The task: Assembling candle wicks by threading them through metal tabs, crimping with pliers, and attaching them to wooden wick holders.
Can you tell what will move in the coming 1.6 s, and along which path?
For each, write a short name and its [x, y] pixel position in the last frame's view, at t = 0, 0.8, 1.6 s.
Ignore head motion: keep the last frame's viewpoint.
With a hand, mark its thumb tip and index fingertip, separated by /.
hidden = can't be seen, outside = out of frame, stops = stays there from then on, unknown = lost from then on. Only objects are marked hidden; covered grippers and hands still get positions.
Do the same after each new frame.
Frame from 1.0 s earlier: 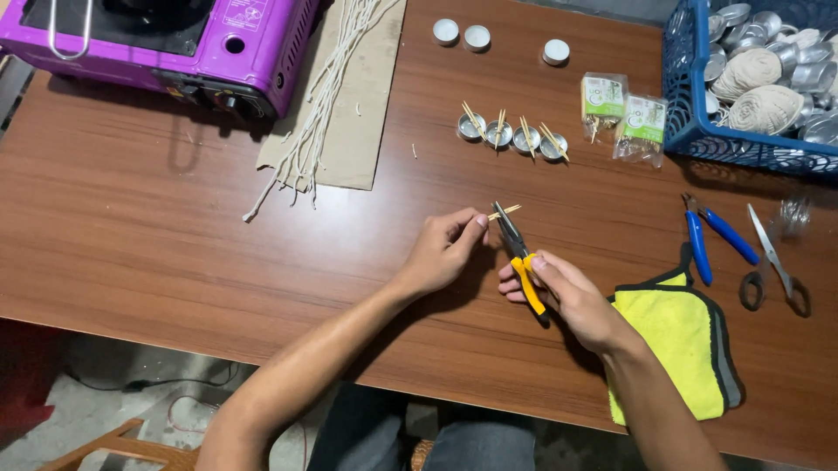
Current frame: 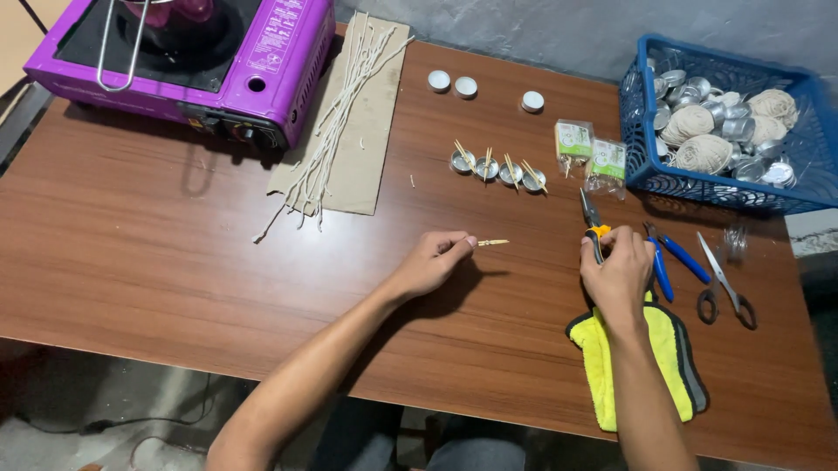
yellow and black pliers: [596, 228] [616, 231] [611, 237]
wooden wick holder with wick: [488, 243] [441, 198] [447, 201]
left hand: [472, 241]/[459, 264] [423, 201]/[424, 227] [427, 208]/[425, 237]
right hand: [587, 243]/[605, 244] [608, 232]/[630, 235] [737, 158]/[747, 131]

